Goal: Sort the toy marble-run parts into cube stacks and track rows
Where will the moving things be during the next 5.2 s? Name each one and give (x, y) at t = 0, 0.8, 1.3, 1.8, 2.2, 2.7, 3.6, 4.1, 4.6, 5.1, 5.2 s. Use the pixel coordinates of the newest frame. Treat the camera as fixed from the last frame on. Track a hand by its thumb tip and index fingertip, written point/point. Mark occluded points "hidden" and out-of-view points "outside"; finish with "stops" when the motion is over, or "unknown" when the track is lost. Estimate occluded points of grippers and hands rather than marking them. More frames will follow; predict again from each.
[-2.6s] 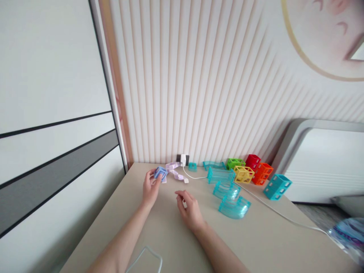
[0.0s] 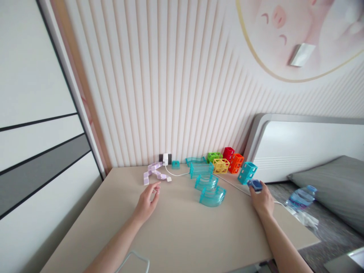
purple and white snake twist puzzle: (156, 171) (156, 171) (156, 171) (156, 171) (156, 171) (152, 179) (165, 183) (167, 188) (166, 186) (169, 184) (169, 184)
left hand: (158, 191)/(160, 184) (157, 192)/(160, 185) (158, 192)/(160, 186) (157, 191)/(160, 186) (149, 181)/(146, 175) (142, 187)/(144, 180) (148, 195)/(150, 188) (151, 193)/(153, 182) (152, 193)/(156, 186) (153, 191)/(161, 184) (153, 191)/(160, 182)
right hand: (251, 186)/(259, 182) (252, 188)/(259, 184) (254, 190)/(260, 185) (255, 192)/(263, 187) (242, 194)/(242, 187) (163, 195)/(155, 189) (164, 192)/(161, 188) (164, 195)/(165, 190) (167, 191)/(166, 182) (168, 186)/(164, 191) (169, 185)/(167, 189)

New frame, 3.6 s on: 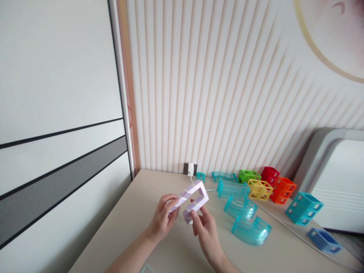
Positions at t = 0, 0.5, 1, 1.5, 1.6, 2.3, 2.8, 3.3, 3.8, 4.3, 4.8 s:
purple and white snake twist puzzle: (192, 197) (194, 204) (193, 201) (196, 199) (196, 199) (194, 197) (184, 205) (192, 199) (192, 198) (187, 200) (183, 205)
left hand: (175, 207)/(178, 201) (178, 206)/(180, 194) (179, 207)/(184, 199) (179, 204)/(189, 198) (180, 204)/(188, 196) (180, 199)/(183, 199) (183, 202)/(180, 207) (184, 206)/(185, 209) (185, 207)/(184, 208) (186, 205)/(186, 211) (184, 205)/(178, 218)
right hand: (192, 210)/(188, 202) (193, 213)/(193, 206) (196, 208)/(195, 197) (198, 203)/(192, 207) (198, 202)/(195, 205) (193, 205)/(190, 203) (188, 214)/(187, 217) (193, 208)/(189, 207) (193, 206)/(190, 206) (195, 207)/(192, 205) (193, 213)/(191, 208)

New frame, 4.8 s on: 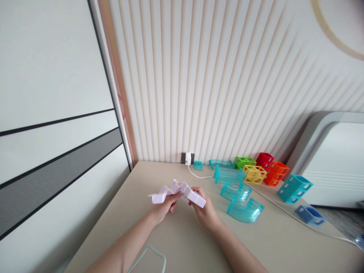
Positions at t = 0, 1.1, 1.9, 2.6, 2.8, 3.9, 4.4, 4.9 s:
purple and white snake twist puzzle: (180, 191) (189, 183) (188, 183) (187, 185) (184, 206) (188, 204) (188, 207) (190, 208)
left hand: (181, 191)/(176, 203) (178, 188)/(183, 188) (181, 192)/(182, 188) (186, 201)/(188, 198) unknown
right hand: (190, 199)/(189, 194) (194, 187)/(190, 202) (197, 184)/(192, 202) (202, 184)/(194, 194) (195, 187)/(191, 202) (195, 186)/(189, 195) (191, 189)/(189, 194) (191, 187)/(191, 192)

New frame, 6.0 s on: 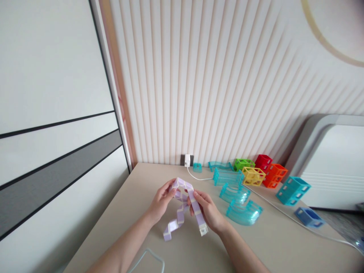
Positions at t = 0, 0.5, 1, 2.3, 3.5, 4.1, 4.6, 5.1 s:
purple and white snake twist puzzle: (185, 202) (181, 202) (183, 203) (187, 206) (182, 217) (178, 191) (180, 197) (180, 198)
left hand: (175, 189)/(177, 180) (174, 186)/(178, 182) (176, 187)/(180, 185) (178, 190)/(182, 192) (183, 205)/(192, 216) (172, 184)/(174, 183) (174, 185)/(177, 187) (173, 184)/(174, 188)
right hand: (193, 191)/(186, 198) (193, 197)/(183, 201) (194, 196)/(185, 196) (195, 191)/(192, 186) (204, 186)/(196, 183) (189, 197)/(190, 179) (188, 198)/(186, 195) (188, 199)/(187, 196)

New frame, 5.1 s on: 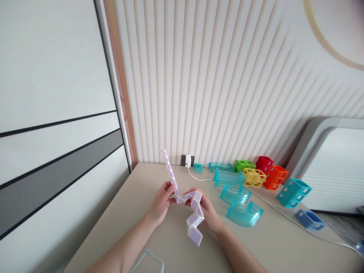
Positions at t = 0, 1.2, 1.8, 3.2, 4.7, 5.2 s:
left hand: (174, 185)/(175, 188) (184, 196)/(181, 190) (185, 194)/(182, 190) (184, 193)/(181, 190) (186, 199)/(183, 192) (187, 204)/(186, 201)
right hand: (190, 200)/(188, 196) (191, 197)/(190, 192) (191, 195)/(188, 189) (190, 195)/(189, 190) (189, 195)/(189, 191) (194, 192)/(192, 195)

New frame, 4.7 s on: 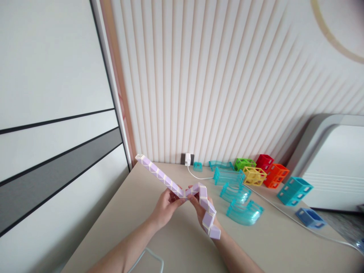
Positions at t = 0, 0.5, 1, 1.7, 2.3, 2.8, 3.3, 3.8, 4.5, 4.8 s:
purple and white snake twist puzzle: (184, 194) (182, 200) (181, 200) (182, 195) (182, 194) (183, 195) (181, 196) (182, 196) (176, 190) (174, 190)
left hand: (186, 198)/(182, 191) (186, 203)/(185, 199) (188, 204)/(184, 198) (180, 196)/(181, 194) (180, 190)/(185, 196) (181, 194)/(184, 200) (179, 194)/(181, 204) (181, 196)/(183, 199) (179, 192)/(179, 193) (182, 195)/(178, 188)
right hand: (189, 194)/(188, 189) (193, 191)/(192, 193) (194, 190)/(193, 199) (191, 200)/(188, 195) (190, 197)/(187, 195) (191, 199)/(188, 193) (190, 202)/(188, 195) (187, 203)/(187, 198) (194, 194)/(189, 189) (195, 189)/(189, 193)

